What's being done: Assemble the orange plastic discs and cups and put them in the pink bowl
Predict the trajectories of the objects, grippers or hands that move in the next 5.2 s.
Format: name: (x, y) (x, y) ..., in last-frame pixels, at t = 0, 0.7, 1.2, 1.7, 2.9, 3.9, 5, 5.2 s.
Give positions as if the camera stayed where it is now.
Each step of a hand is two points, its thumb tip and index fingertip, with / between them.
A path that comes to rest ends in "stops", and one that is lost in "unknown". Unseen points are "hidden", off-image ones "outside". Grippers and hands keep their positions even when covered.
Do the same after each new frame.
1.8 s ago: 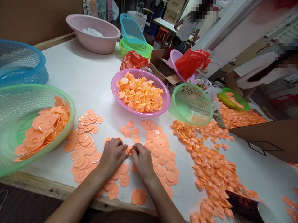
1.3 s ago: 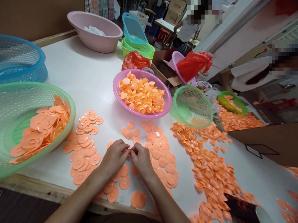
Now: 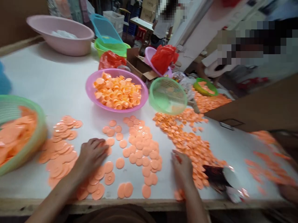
orange plastic cup: hidden (173, 150) (98, 144) (97, 146) hidden hidden hidden hidden
orange plastic cup: hidden hidden (170, 156) (170, 156) (171, 155) (104, 149) hidden hidden
orange plastic disc: (110, 142) (102, 150) (99, 146) hidden hidden hidden hidden hidden
left hand: (105, 151)/(108, 148) (96, 152)/(101, 148) (97, 148)/(98, 144) (94, 143)/(97, 142) (103, 150)/(104, 147) (103, 151)/(105, 147) (103, 160)/(106, 159) (107, 161)/(111, 160)
right hand: (172, 154)/(170, 150) (170, 147)/(170, 146) (103, 142)/(99, 145) (101, 145)/(97, 150) (173, 155)/(174, 151) (107, 150)/(103, 154) (140, 105)/(139, 100) (167, 135)/(164, 135)

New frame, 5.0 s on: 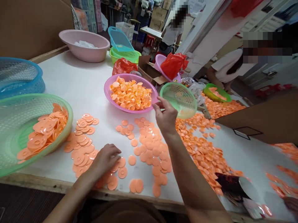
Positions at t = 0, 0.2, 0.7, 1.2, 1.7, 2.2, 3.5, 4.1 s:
orange plastic cup: (182, 190) (182, 190) (177, 184) (169, 175) (164, 174) (165, 157) hidden (121, 138)
left hand: (118, 155)/(120, 155) (121, 157)/(124, 156) (120, 135)/(122, 135) (126, 133)/(129, 135) (126, 133)/(128, 135) (121, 143)/(121, 147) (122, 136)/(123, 139) (119, 142)/(124, 131)
right hand: (155, 107)/(154, 101) (179, 136)/(175, 136) (178, 173)/(178, 175) (171, 179)/(169, 172) (167, 176)/(165, 173) (166, 158)/(164, 161) (125, 140)/(121, 144) (124, 141)/(121, 144)

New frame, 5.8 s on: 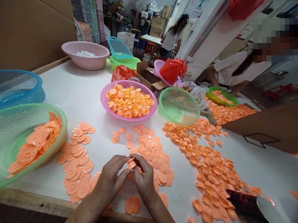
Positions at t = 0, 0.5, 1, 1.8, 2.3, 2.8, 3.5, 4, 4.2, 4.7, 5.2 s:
orange plastic cup: (197, 205) (200, 205) (202, 205) (132, 178) (125, 186) (121, 182) (134, 131) hidden hidden hidden hidden
orange plastic cup: hidden hidden hidden (189, 199) (189, 199) (189, 199) (189, 199) (189, 199) (189, 199) (182, 192) (183, 188)
orange plastic disc: hidden (123, 162) (123, 162) (123, 176) (123, 184) hidden hidden hidden hidden hidden hidden
orange plastic disc: hidden hidden hidden hidden hidden hidden (109, 194) (109, 194) (118, 187) (125, 184) (125, 184)
left hand: (130, 169)/(133, 161) (119, 159)/(120, 155) (120, 159)/(121, 154) (110, 165)/(114, 163) (124, 184)/(127, 179) (120, 182)/(120, 190) (85, 162)/(84, 151) (108, 156)/(106, 143) (119, 181)/(122, 160) (119, 190)/(118, 161) (123, 193)/(126, 167)
right hand: (135, 166)/(130, 156) (147, 111)/(152, 105) (204, 201)/(199, 199) (135, 176)/(132, 176) (129, 182)/(128, 186) (127, 182)/(127, 189) (140, 124)/(139, 128) (172, 172)/(170, 165) (195, 198)/(194, 194) (185, 196)/(186, 187) (179, 186)/(179, 186)

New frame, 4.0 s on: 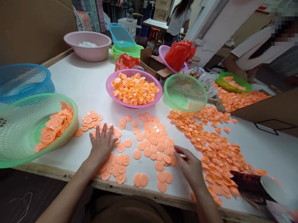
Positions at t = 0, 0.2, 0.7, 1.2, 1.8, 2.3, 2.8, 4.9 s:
orange plastic cup: (193, 177) (193, 177) (186, 171) (187, 167) (133, 148) (135, 148) (135, 148) hidden
orange plastic disc: (126, 160) (128, 161) (133, 163) stops
left hand: (116, 140)/(114, 129) (128, 161)/(129, 143) (128, 168)/(126, 144) (132, 170)/(133, 150) (131, 150)/(133, 150) (132, 146)/(134, 148) (136, 152)/(137, 146) (131, 150)/(131, 145)
right hand: (177, 152)/(175, 148) (198, 175)/(197, 173) (189, 174)/(190, 168) (183, 165)/(184, 166) (136, 149)/(132, 151) (137, 150)/(133, 154) (139, 156)/(132, 154) (204, 175)/(202, 174)

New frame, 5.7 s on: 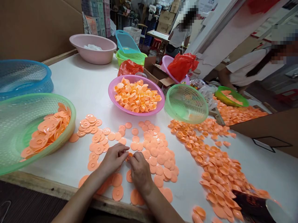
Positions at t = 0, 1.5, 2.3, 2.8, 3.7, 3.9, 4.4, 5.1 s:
orange plastic cup: hidden (223, 204) (129, 161) (130, 158) hidden hidden hidden hidden
orange plastic disc: (134, 197) (134, 197) (134, 197) (134, 197) (134, 197) (134, 197) (138, 188) (124, 188)
right hand: (132, 158)/(128, 163) (221, 203)/(216, 198) (133, 161)/(133, 163) (132, 160)/(132, 164) (148, 193)/(143, 189) (155, 181)/(151, 180) (143, 177)/(141, 179) (130, 194)/(123, 196)

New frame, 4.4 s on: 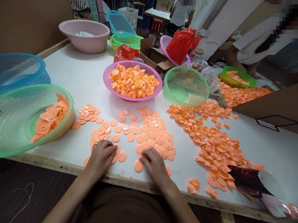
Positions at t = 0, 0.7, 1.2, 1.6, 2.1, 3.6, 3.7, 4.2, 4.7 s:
orange plastic cup: hidden hidden hidden hidden hidden (132, 154) (133, 153) (132, 152) (136, 79)
orange plastic disc: (138, 166) (125, 167) hidden hidden hidden hidden hidden hidden hidden
left hand: (114, 150)/(118, 149) (92, 151)/(96, 150) (104, 156)/(105, 153) (100, 158)/(102, 154) (115, 143)/(119, 140) (129, 155)/(131, 156) (130, 153)/(130, 157) (131, 154)/(129, 159) (141, 83)/(139, 83)
right hand: (142, 157)/(140, 158) (130, 170)/(124, 172) (143, 156)/(135, 155) (115, 150)/(113, 152) (181, 144)/(181, 140) (135, 155)/(136, 158) (135, 155)/(135, 158) (134, 154)/(132, 159) (201, 151)/(196, 145)

